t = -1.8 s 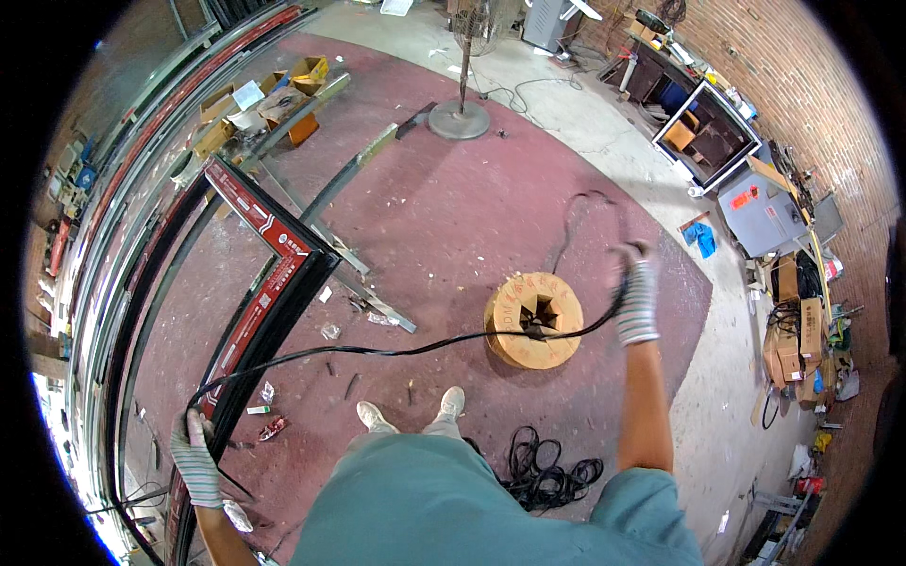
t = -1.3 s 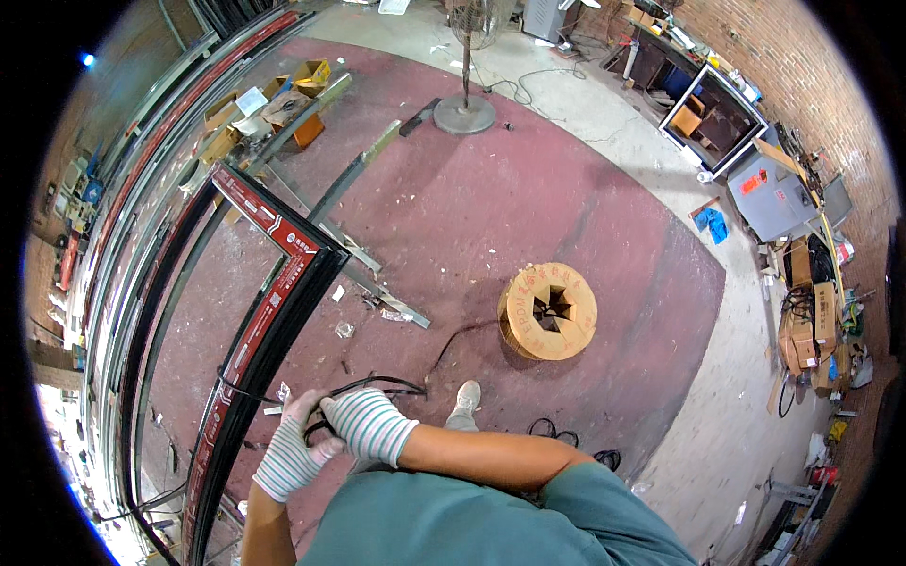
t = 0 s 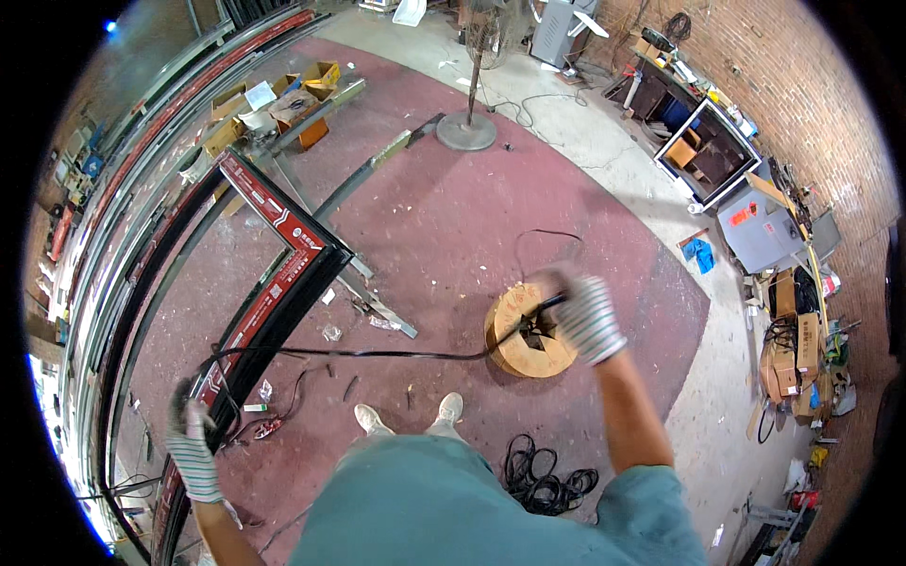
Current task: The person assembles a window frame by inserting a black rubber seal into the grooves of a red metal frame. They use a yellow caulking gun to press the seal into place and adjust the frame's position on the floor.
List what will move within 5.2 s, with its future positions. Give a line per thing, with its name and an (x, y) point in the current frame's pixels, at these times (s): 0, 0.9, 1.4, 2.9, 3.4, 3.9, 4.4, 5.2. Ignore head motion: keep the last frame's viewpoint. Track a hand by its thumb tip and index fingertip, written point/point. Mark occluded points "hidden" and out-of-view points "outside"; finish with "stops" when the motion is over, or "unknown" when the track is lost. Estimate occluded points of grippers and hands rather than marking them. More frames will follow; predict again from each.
long black rubber seal strip: (389, 354) (422, 437) (335, 315) (449, 427) (426, 309) (351, 383) (372, 346) (441, 421)
left hand: (193, 402)/(192, 388) (201, 380)/(211, 393) (235, 397)/(243, 384) (267, 365)/(271, 367) (258, 362)/(268, 369) (355, 426)/(343, 399) (346, 417)/(335, 387) (269, 350)/(272, 349)
right hand: (558, 302)/(549, 283) (694, 412)/(688, 413) (486, 320)/(477, 293) (649, 445)/(648, 442) (662, 309)/(660, 299) (365, 369)/(353, 334) (430, 413)/(434, 397) (641, 447)/(643, 450)

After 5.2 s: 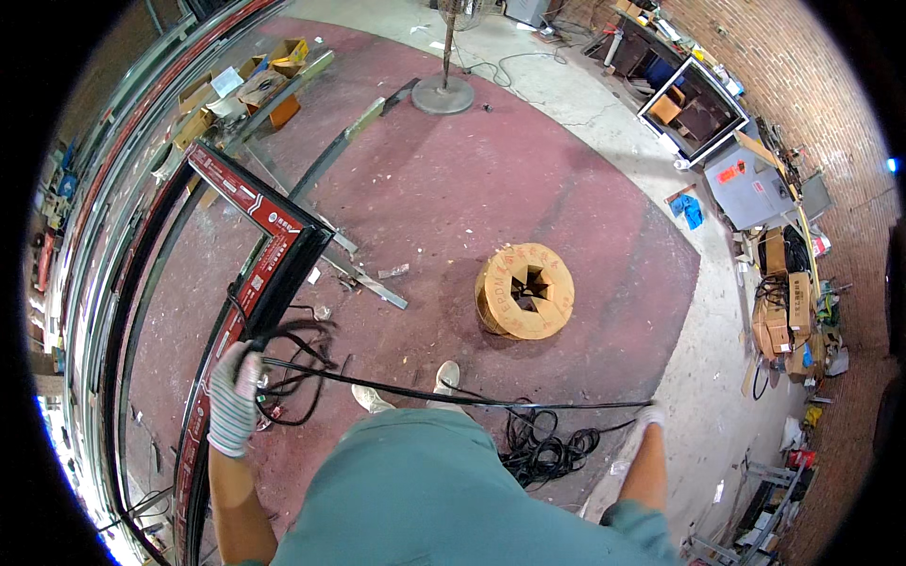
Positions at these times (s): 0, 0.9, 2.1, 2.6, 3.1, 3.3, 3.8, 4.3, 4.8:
long black rubber seal strip: (439, 398) (304, 349) (138, 158) (302, 230) (304, 185) (337, 332) (158, 520) stops
left hand: (253, 355)/(257, 352) (184, 353)/(182, 347) (125, 168)/(125, 165) (164, 341)/(158, 331) (353, 548)/(352, 549) (421, 540)/(423, 537) outside (379, 565)/(387, 565) outside
right hand: (640, 405)/(642, 408) (747, 177)/(734, 159) (359, 290)/(364, 280) (380, 221)/(386, 221) (347, 148)/(354, 139) (285, 239)/(277, 218) (242, 482)/(244, 477) (196, 520)/(192, 522) (191, 563)/(190, 564)

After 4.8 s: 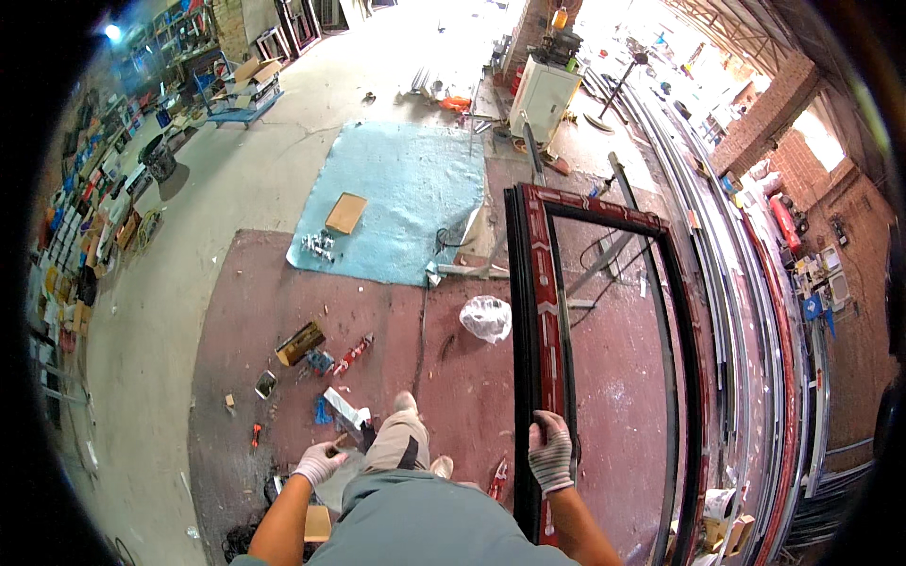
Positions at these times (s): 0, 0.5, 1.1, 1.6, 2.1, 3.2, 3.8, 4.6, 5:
long black rubber seal strip: (602, 255) (602, 255) (602, 255) (602, 255) (602, 255) (602, 255) (602, 255) (637, 232) (634, 229)
left hand: (346, 458)/(335, 454) (289, 310)/(286, 314) (309, 201)/(304, 203) (352, 136)/(346, 141) (441, 73)/(439, 74) (612, 141)/(614, 145) (616, 173)/(620, 178) (617, 185)/(618, 187) (618, 189)/(620, 191)
right hand: (535, 427)/(538, 415) (460, 277)/(463, 272) (452, 139)/(456, 143) (504, 119)/(519, 117) (520, 122)/(522, 127) (537, 135)/(534, 138) (501, 204)/(496, 208) (493, 215)/(490, 221) (493, 216)/(490, 220)

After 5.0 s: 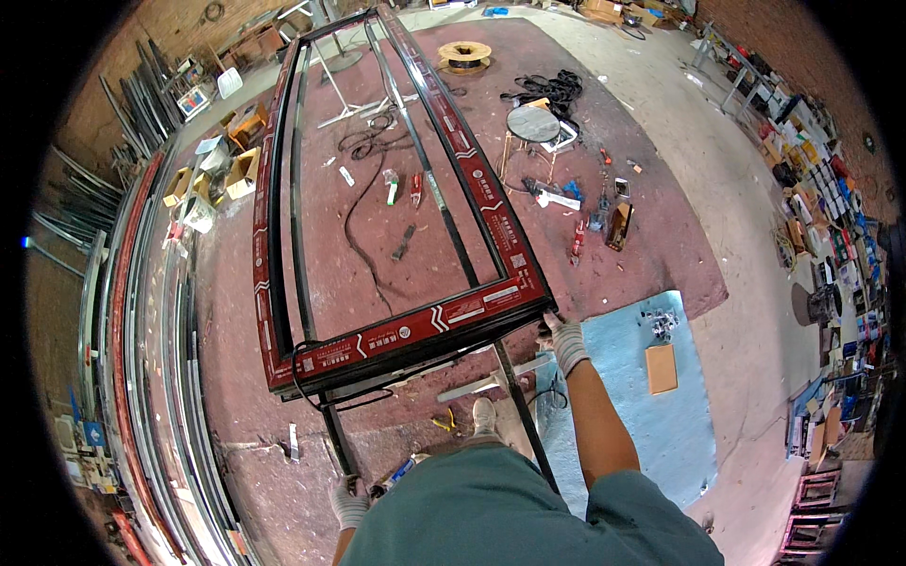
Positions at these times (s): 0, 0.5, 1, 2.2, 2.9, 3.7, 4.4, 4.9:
long black rubber seal strip: (326, 405) (326, 406) (328, 407) (327, 400) (382, 388) (336, 401) (333, 405) (331, 407)
left hand: (357, 482)/(354, 480) (357, 479)/(354, 477) (355, 480)/(353, 478) (362, 470)/(358, 464) (353, 384)/(356, 384) (348, 380)/(353, 379) (341, 381)/(350, 384) (338, 389)/(348, 390)
right hand: (544, 310)/(544, 316) (544, 310)/(544, 311) (545, 311)/(541, 316) (513, 323)/(512, 322) (506, 330)/(510, 321) (477, 339)/(487, 328) (471, 345)/(473, 344) (462, 345)/(463, 344)

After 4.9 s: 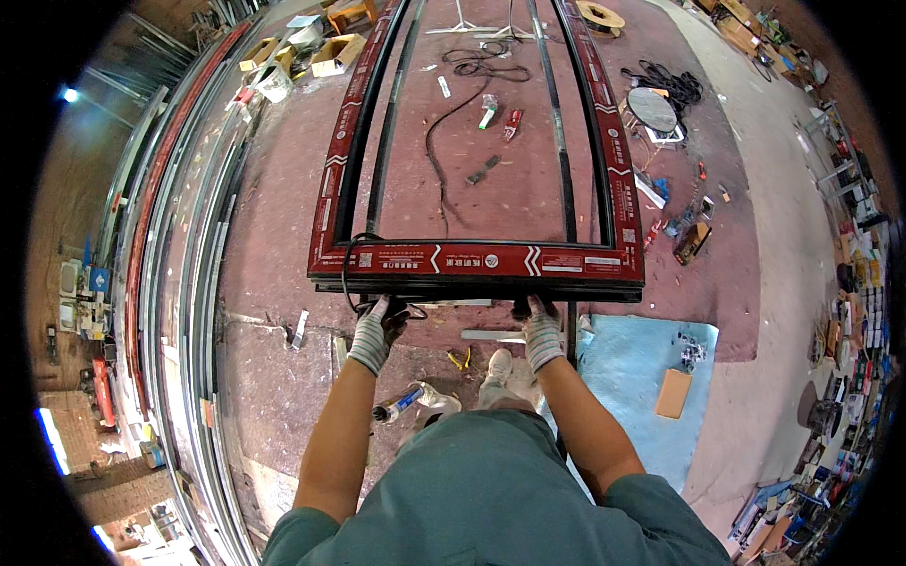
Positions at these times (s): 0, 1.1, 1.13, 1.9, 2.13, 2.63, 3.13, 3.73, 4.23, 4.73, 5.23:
long black rubber seal strip: (365, 311) (344, 290) (340, 289) (97, 203) (145, 247) (309, 239) (399, 170) stops
yellow-handled pliers: (460, 359) (460, 359) (460, 359) (460, 359) (460, 359) (460, 359) (460, 359) (460, 359) (460, 359) (463, 367) (470, 437)
left hand: (383, 295)/(393, 299) (347, 293)/(342, 290) (341, 290)/(338, 288) (86, 207)/(87, 202) (131, 243)/(133, 241) (268, 260)/(262, 247) (400, 348)/(405, 333) (389, 348)/(394, 343) unknown
right hand: (529, 294)/(528, 293) (501, 291)/(500, 288) (503, 292)/(501, 288) (515, 366)/(521, 361) (477, 399)/(479, 396) (458, 439)/(466, 435) (465, 466)/(475, 465) (490, 423)/(494, 423) (478, 393)/(480, 386) (470, 383)/(469, 380) (470, 449)/(475, 445)

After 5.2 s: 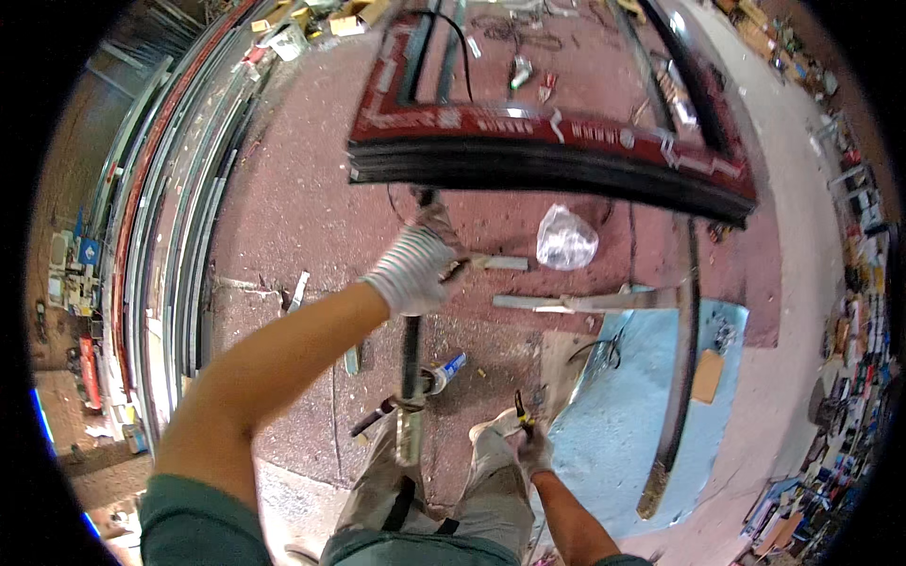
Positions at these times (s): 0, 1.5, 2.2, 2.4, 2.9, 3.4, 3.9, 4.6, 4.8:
long black rubber seal strip: (456, 35) (456, 35) (385, 213) (313, 136) (345, 174) (347, 173) (360, 184) stops
yellow-handled pliers: (524, 416) (422, 349) (413, 347) (421, 340) stops
left hand: (457, 272)/(461, 259) (320, 247)/(338, 225) (400, 266)/(417, 264) (339, 229)/(363, 232) (315, 181)/(332, 187) (332, 186)/(345, 193) (336, 188)/(346, 195) stops
right hand: (522, 433)/(527, 427) (410, 352)/(451, 325) (389, 286)/(427, 268) (481, 239)/(509, 239) (602, 228)/(600, 233) (620, 226)/(610, 233) (584, 217)/(579, 224) (579, 229)/(579, 226) (571, 225)/(573, 221)

